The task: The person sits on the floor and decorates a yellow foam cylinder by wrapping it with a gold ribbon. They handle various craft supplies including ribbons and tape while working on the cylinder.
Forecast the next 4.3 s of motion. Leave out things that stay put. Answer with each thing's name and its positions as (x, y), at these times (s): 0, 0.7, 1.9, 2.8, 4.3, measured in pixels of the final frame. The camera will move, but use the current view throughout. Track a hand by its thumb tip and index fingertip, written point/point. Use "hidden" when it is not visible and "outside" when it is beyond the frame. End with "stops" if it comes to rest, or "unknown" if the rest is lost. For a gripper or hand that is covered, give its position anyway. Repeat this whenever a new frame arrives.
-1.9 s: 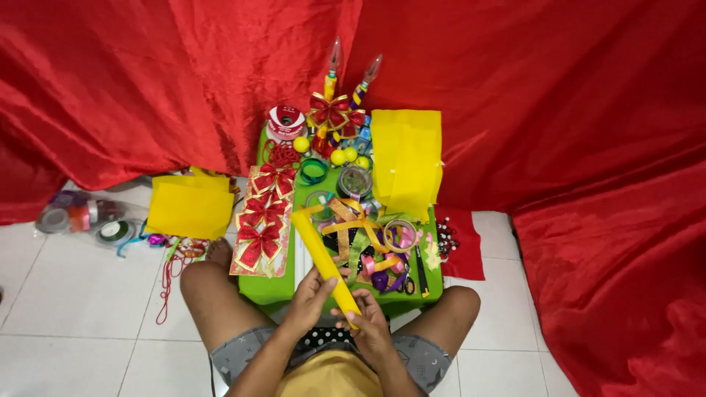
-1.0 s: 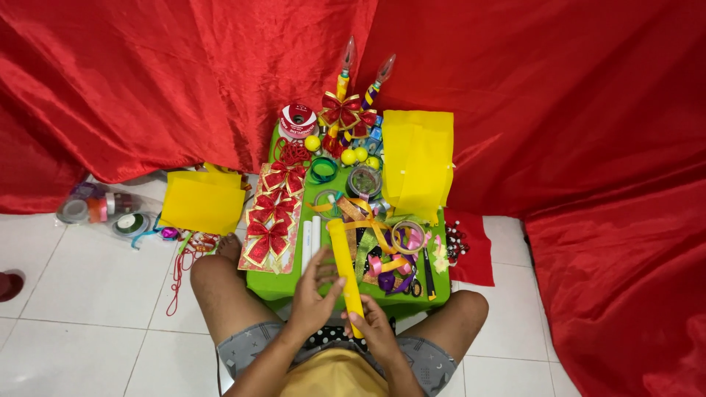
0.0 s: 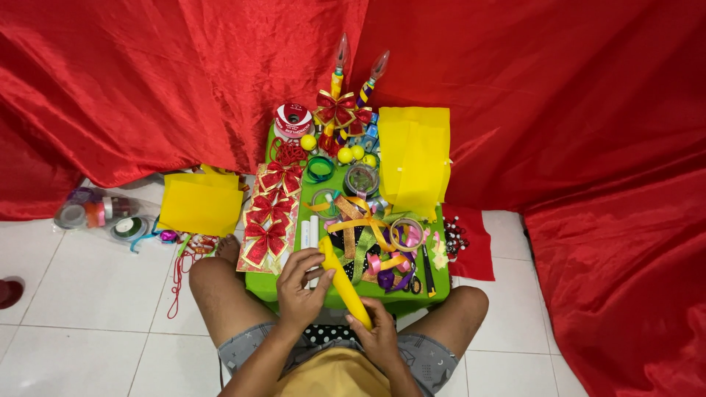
yellow foam cylinder: (344, 283) (347, 287) (358, 286) (351, 307) (363, 296)
left hand: (331, 273)/(326, 258) (338, 282)/(324, 270) (352, 278)/(341, 260) (337, 285)/(330, 280) (363, 283)/(346, 275)
right hand: (348, 318)/(355, 302) (355, 316)/(364, 299) (360, 316)/(370, 300) (364, 327)/(350, 322) (366, 315)/(379, 305)

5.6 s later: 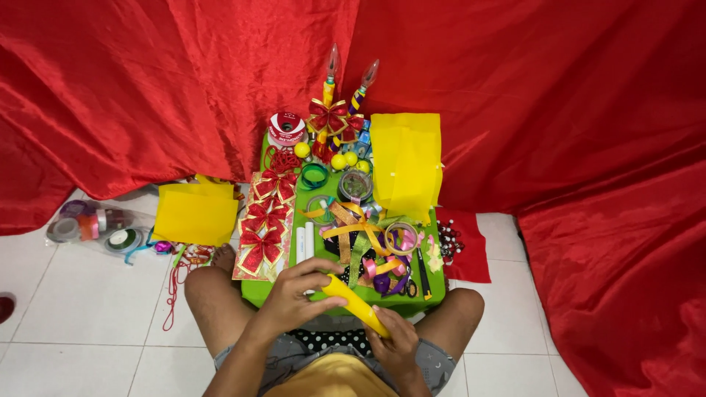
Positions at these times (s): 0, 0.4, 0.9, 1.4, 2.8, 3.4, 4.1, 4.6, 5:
yellow foam cylinder: (356, 305) (347, 314) (362, 307) (363, 318) (354, 312) (358, 310) (341, 290) (327, 277) (329, 275)
left hand: (344, 305)/(332, 295) (326, 316)/(326, 302) (312, 349)/(290, 333) (330, 377)/(303, 348) (303, 369)/(296, 348) (326, 369)/(302, 338) (325, 293)/(330, 270) (323, 275)/(324, 265) (324, 277)/(324, 264)
right hand: (364, 325)/(375, 309) (359, 332)/(367, 314) (375, 328)/(378, 304) (376, 337)/(375, 313) (369, 330)/(370, 305) (371, 326)/(372, 303) (345, 309)/(340, 297) (354, 302)/(341, 309) (367, 299)/(343, 301)

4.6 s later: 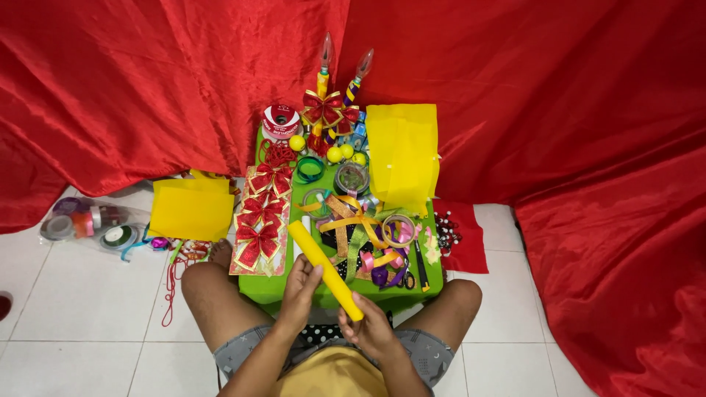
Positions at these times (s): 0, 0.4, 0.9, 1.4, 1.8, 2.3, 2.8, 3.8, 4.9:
yellow foam cylinder: (325, 270) (327, 269) (329, 268) (327, 270) (325, 270) (320, 268) (318, 268) (318, 268) (359, 283)
left hand: (322, 268)/(323, 258) (323, 270)/(322, 257) (328, 276)/(330, 264) (331, 286)/(334, 268) (329, 286)/(334, 268) (329, 288)/(332, 261) (331, 292)/(328, 260) (330, 291)/(332, 264) (341, 308)/(356, 297)
right hand: (353, 295)/(340, 302) (366, 292)/(342, 294) (359, 298)/(343, 301) (348, 306)/(338, 301) (345, 310)/(334, 302) (343, 311)/(333, 301) (342, 312)/(328, 301) (342, 310)/(333, 297) (368, 269)/(363, 259)

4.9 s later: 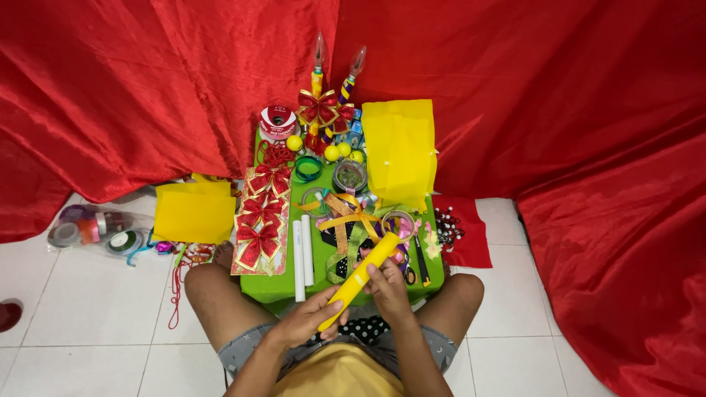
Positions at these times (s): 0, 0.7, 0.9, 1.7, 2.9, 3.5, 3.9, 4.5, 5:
yellow foam cylinder: (360, 280) (359, 281) (362, 284) (364, 275) (356, 276) (359, 274) (360, 277) (342, 296) (274, 254)
left hand: (342, 305)/(357, 293) (338, 304)/(356, 295) (342, 306)/(355, 306) (351, 307)/(358, 289) (319, 282)/(319, 269) (321, 285)/(320, 267) (320, 283)/(318, 287) (347, 308)/(354, 293) (283, 259)/(283, 247)
right hand: (368, 266)/(363, 256) (352, 285)/(351, 263) (360, 292)/(351, 272) (354, 276)/(353, 261) (400, 272)/(397, 265) (411, 269)/(402, 261) (403, 274)/(400, 261) (366, 275)/(363, 258) (337, 235)/(335, 224)

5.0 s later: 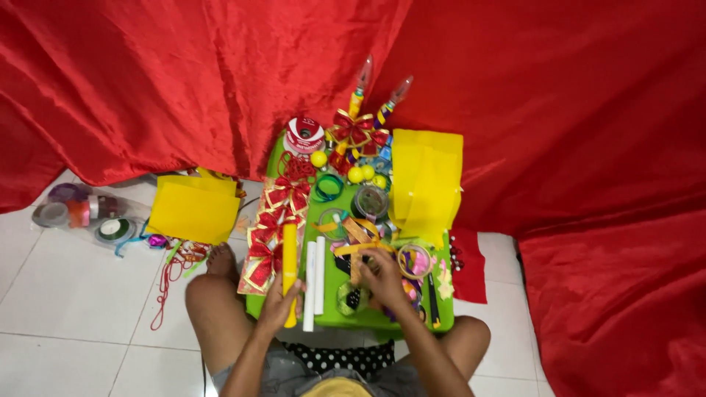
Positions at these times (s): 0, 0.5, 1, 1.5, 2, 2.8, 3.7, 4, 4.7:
yellow foam cylinder: (290, 275) (290, 273) (293, 276) (338, 308) (354, 327) (355, 341) stops
small teal bulb socket: hidden hidden (355, 203) (390, 253) (402, 283) (393, 290) (388, 296) (384, 287) (381, 291)
left hand: (299, 282)/(299, 268) (299, 279)/(301, 266) (302, 284)/(304, 270) (342, 331)/(345, 318) (357, 353)/(360, 332) (359, 358)/(368, 335) stops
right hand: (359, 263)/(358, 251) (342, 212)/(345, 212) (355, 202)/(356, 206) (387, 258)/(396, 253) (399, 288)/(405, 280) (392, 294)/(396, 289) (392, 301)/(385, 288) (375, 323)/(380, 280) (371, 317)/(374, 285)

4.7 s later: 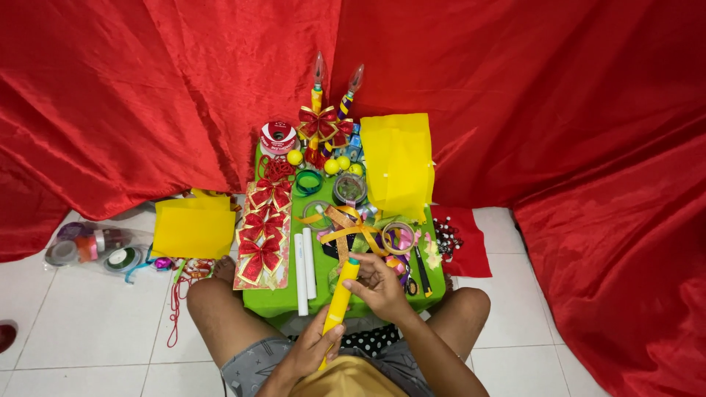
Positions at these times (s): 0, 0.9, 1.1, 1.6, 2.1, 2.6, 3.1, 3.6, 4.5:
yellow foam cylinder: (336, 312) (347, 304) (356, 296) (363, 285) (364, 289) (299, 273) (272, 263) (284, 266) (279, 265)
small teal bulb socket: (354, 261) (371, 257) (384, 250) (402, 243) (395, 242) (300, 219) (266, 214) (283, 217) (277, 216)
left hand: (343, 326)/(351, 309) (345, 325)/(352, 307) (345, 319)/(352, 313) (333, 303)/(349, 296) (342, 322)/(349, 299) (304, 287)/(306, 267) (281, 273)/(282, 268) (290, 276)/(290, 267) (288, 274)/(290, 267)
right hand: (345, 284)/(346, 256) (360, 277)/(366, 244) (376, 269)/(379, 239) (390, 255)/(387, 241) (384, 261)/(381, 248) (370, 272)/(367, 266) (377, 288)/(385, 263) (340, 285)/(336, 277) (404, 264)/(405, 255)

